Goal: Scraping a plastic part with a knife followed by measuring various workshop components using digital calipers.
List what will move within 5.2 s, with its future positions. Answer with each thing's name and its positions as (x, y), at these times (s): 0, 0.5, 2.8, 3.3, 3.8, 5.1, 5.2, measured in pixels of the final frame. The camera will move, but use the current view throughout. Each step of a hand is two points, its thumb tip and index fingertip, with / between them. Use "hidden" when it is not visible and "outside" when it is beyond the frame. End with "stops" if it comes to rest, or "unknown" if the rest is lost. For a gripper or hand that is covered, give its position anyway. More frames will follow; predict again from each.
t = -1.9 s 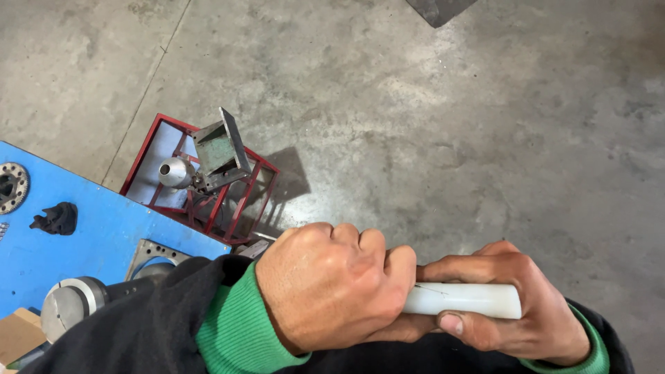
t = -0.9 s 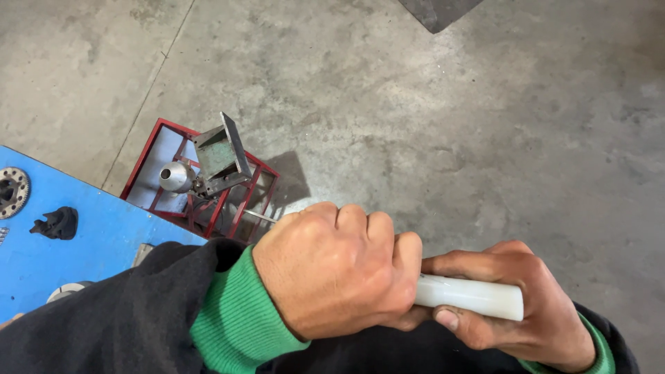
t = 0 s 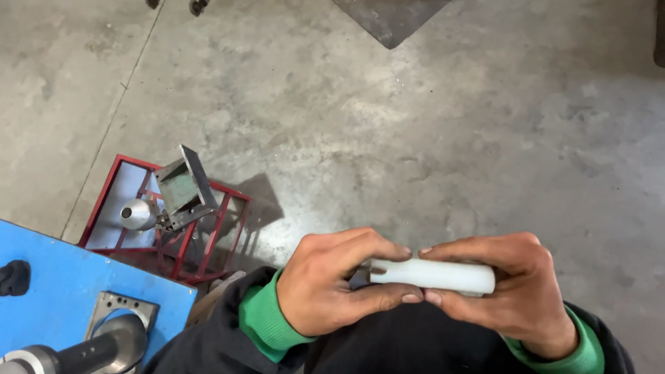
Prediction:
white plastic rod: (432, 275) (450, 227) outside outside outside outside outside
metal scraping knife: (364, 272) (390, 238) outside outside outside hidden hidden
left hand: (411, 299)/(401, 256) (427, 246)/(428, 212) outside outside outside outside outside
right hand: (435, 292)/(430, 256) (451, 236)/(448, 204) outside unknown

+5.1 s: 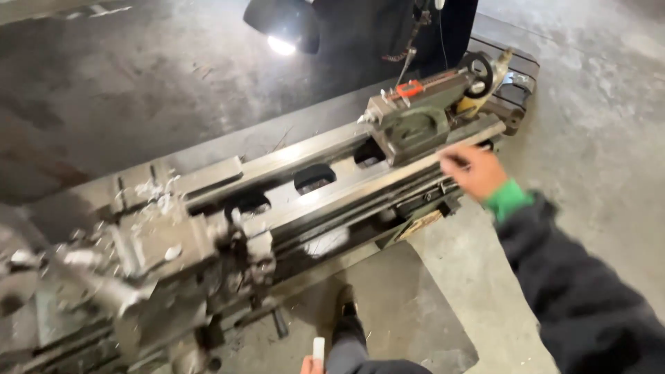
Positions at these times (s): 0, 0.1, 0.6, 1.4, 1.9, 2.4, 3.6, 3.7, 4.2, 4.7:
white plastic rod: (318, 353) (321, 331) (372, 132) (343, 118) (384, 99) (374, 97) (366, 93) (364, 92) (358, 98) (357, 98)
red digital calipers: (409, 89) (409, 89) (397, 21) (385, 18) (386, 4) outside outside outside (386, 0) (386, 7)
left hand: (320, 349)/(323, 348) (323, 333)/(326, 328) (370, 135)/(365, 124) (352, 99)/(341, 112) (360, 99)/(370, 93) (354, 98)/(362, 93) (346, 93)/(353, 90) (346, 93)/(352, 89) (339, 98)/(346, 95) (338, 99)/(343, 94)
right hand: (444, 169)/(441, 157) (433, 126)/(431, 109) (405, 65)/(398, 45) (393, 76)/(379, 58) (392, 67)/(383, 46) (401, 66)/(391, 44) (408, 68)/(395, 43) (408, 69)/(394, 44) (400, 72)/(380, 48) (405, 74)/(374, 50)

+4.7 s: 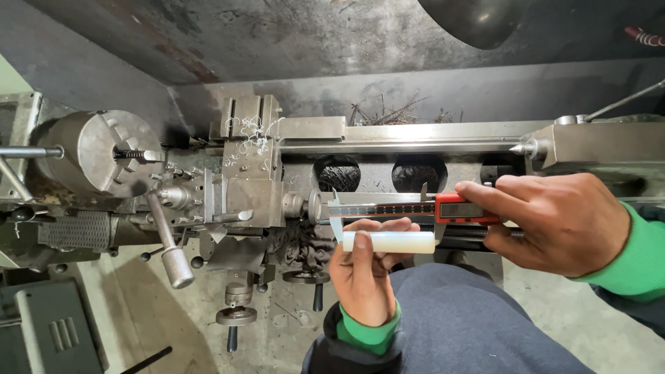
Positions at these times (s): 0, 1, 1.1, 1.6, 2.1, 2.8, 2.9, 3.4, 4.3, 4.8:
white plastic rod: (389, 242) (380, 240) (379, 238) (384, 239) (384, 236) (372, 241) (372, 239) (372, 243) (380, 245) (376, 248)
red digital calipers: (461, 209) (449, 204) (448, 205) (453, 203) (453, 208) (440, 211) (440, 210) (436, 215) (447, 220) (441, 223)
left hand: (358, 233)/(377, 222) (351, 232)/(365, 218) (351, 229)/(358, 212) (357, 229)/(372, 223) (358, 226)/(372, 219) (328, 238)/(343, 220) (329, 241)/(339, 219) (316, 254)/(321, 225) (371, 247)/(376, 228) (383, 256)/(378, 232)
right hand: (489, 233)/(458, 177) (481, 230)/(447, 178) (481, 229)/(446, 178) (474, 228)/(461, 180) (476, 233)/(460, 185) (467, 238)/(437, 184) (467, 238)/(436, 183) (462, 241)/(433, 189) (475, 243)/(447, 189) (470, 248)/(439, 191)

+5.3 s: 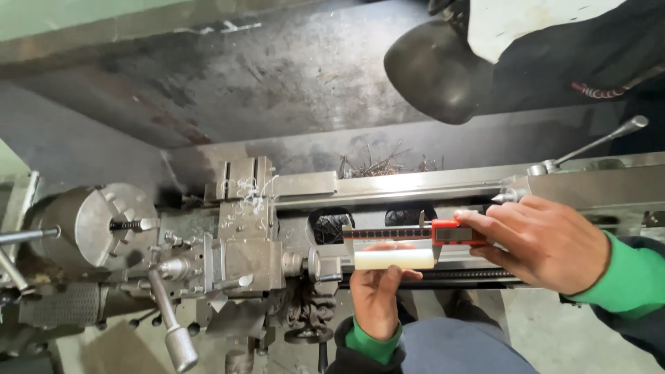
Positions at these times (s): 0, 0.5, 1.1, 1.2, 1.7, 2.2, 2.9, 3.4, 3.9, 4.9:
white plastic rod: (394, 260) (394, 256) (377, 251) (380, 251) (381, 257) (389, 261) (403, 267) (398, 266) (399, 263) (384, 264)
red digital calipers: (455, 233) (461, 218) (475, 224) (475, 229) (493, 228) (494, 225) (475, 233) (469, 232) (474, 237) (459, 234)
left hand: (395, 263)/(393, 242) (393, 262)/(395, 241) (379, 255)/(380, 239) (378, 256)/(380, 241) (373, 260)/(382, 239) (380, 264)/(389, 243) (393, 269)/(404, 249) (387, 268)/(400, 250) (376, 263)/(397, 250) (366, 264)/(385, 257)
right hand: (484, 254)/(455, 204) (487, 241)/(471, 190) (502, 246)/(489, 201) (504, 250)/(489, 205) (522, 252)/(496, 198) (524, 249)/(495, 195) (507, 259)/(484, 206) (503, 257)/(471, 206) (508, 265)/(476, 213) (494, 257)/(470, 211)

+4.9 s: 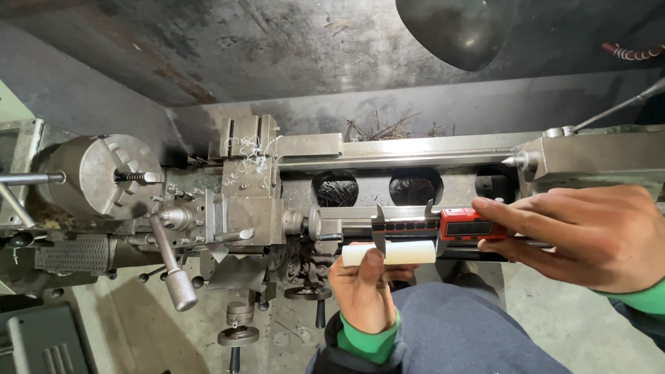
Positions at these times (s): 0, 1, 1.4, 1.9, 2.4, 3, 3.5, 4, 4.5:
white plastic rod: (389, 253) (392, 257) (391, 256) (388, 259) (371, 281) (410, 285) (532, 263) (534, 256) (518, 246)
red digital calipers: (469, 225) (473, 228) (472, 227) (496, 229) (631, 205) (577, 177) (597, 154) stops
left hand: (370, 252)/(389, 246) (377, 256)/(393, 248) (374, 256)/(391, 250) (372, 259)/(386, 251) (361, 267)/(377, 271) (405, 272)/(413, 269) (566, 272)/(538, 240) (540, 270)/(528, 249) (516, 254)/(502, 229)
right hand: (504, 251)/(482, 202) (510, 252)/(488, 201) (509, 247)/(485, 199) (528, 253)/(530, 191) (642, 226)/outside (592, 191)/(615, 172) (630, 176)/(649, 148) (566, 261)/(553, 244) (541, 256)/(531, 235)

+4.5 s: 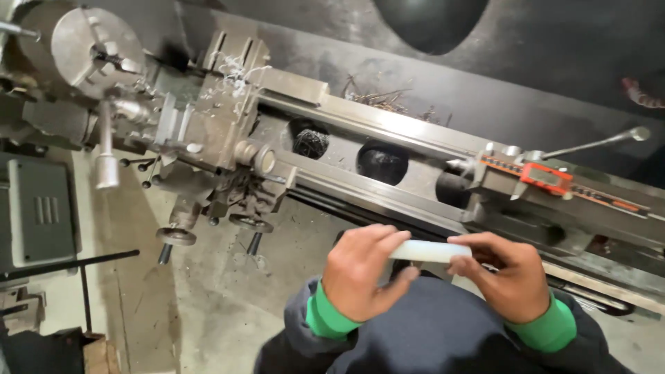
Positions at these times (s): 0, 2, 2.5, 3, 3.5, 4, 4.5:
white plastic rod: (429, 251) hidden (290, 165) (228, 139) (216, 125) (145, 109) hidden
T-handle chuck key: (12, 28) (12, 28) (12, 28) (12, 28) outside outside (15, 97)

